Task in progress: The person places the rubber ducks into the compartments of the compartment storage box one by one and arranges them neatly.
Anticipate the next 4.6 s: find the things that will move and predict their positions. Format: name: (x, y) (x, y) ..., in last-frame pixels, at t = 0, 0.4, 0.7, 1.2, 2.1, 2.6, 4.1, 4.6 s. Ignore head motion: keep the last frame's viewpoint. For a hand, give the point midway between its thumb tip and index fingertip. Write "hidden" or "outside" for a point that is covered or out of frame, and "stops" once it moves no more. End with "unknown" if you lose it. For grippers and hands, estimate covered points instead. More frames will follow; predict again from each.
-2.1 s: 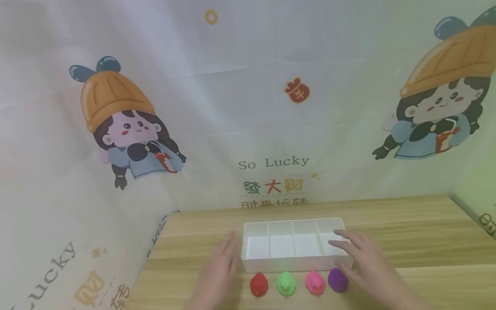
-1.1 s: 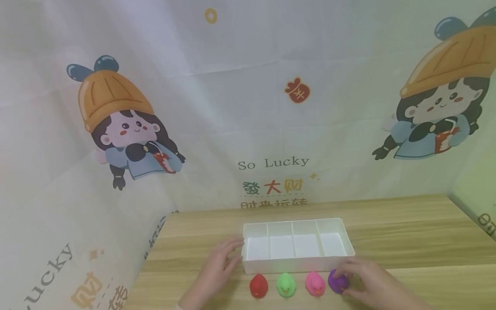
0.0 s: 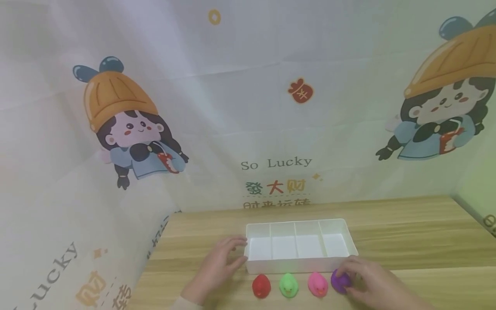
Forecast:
purple rubber duck: (341, 281) (339, 274) (334, 269) (322, 260) (294, 248) (282, 244) (262, 242) (262, 246)
right hand: (325, 277) (324, 270) (320, 266) (310, 256) (284, 244) (272, 240) (253, 238) (252, 241)

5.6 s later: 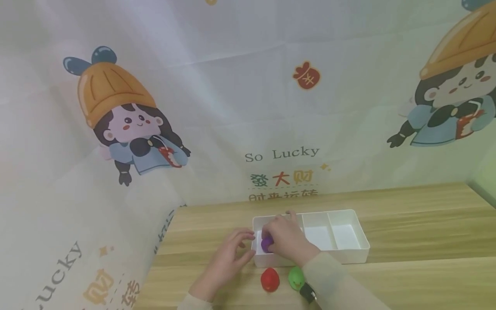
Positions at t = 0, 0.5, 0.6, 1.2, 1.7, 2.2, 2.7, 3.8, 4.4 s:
right hand: (259, 238) (257, 236) (258, 236) (264, 230) (276, 232) (288, 234) (297, 237) (313, 260) (316, 270)

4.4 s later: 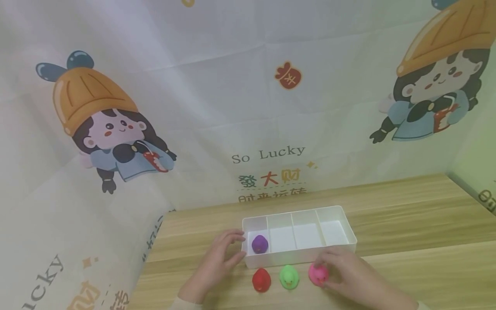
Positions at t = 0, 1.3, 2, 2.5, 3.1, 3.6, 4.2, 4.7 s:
pink rubber duck: (319, 274) (314, 271) (311, 265) (307, 260) (301, 255) (297, 251) (293, 246) (289, 242)
right hand: (305, 268) (298, 264) (296, 257) (294, 254) (289, 250) (285, 246) (280, 241) (276, 237)

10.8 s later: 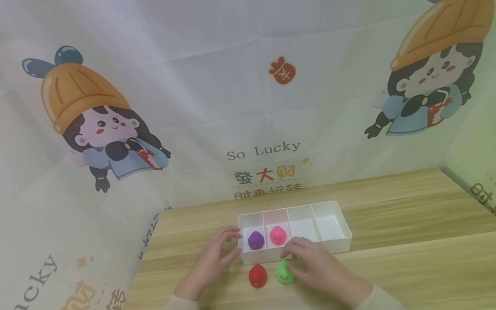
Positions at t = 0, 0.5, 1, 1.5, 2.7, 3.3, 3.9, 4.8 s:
green rubber duck: (284, 272) (285, 272) (286, 272) (286, 272) (287, 271) (283, 266) (284, 259) (291, 249)
right hand: (276, 254) (276, 263) (274, 265) (275, 267) (275, 264) (273, 260) (275, 253) (280, 243)

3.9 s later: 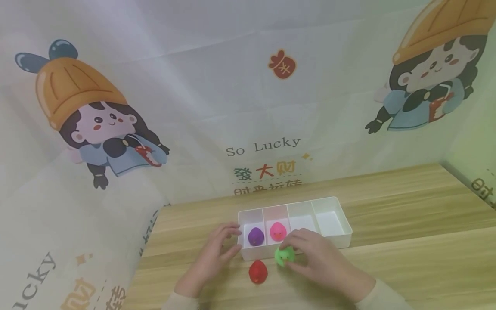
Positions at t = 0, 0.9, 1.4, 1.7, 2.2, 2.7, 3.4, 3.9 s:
green rubber duck: (284, 256) (291, 245) (297, 235) (299, 231) (301, 229) stops
right hand: (275, 250) (280, 239) (286, 230) (288, 226) (290, 223) stops

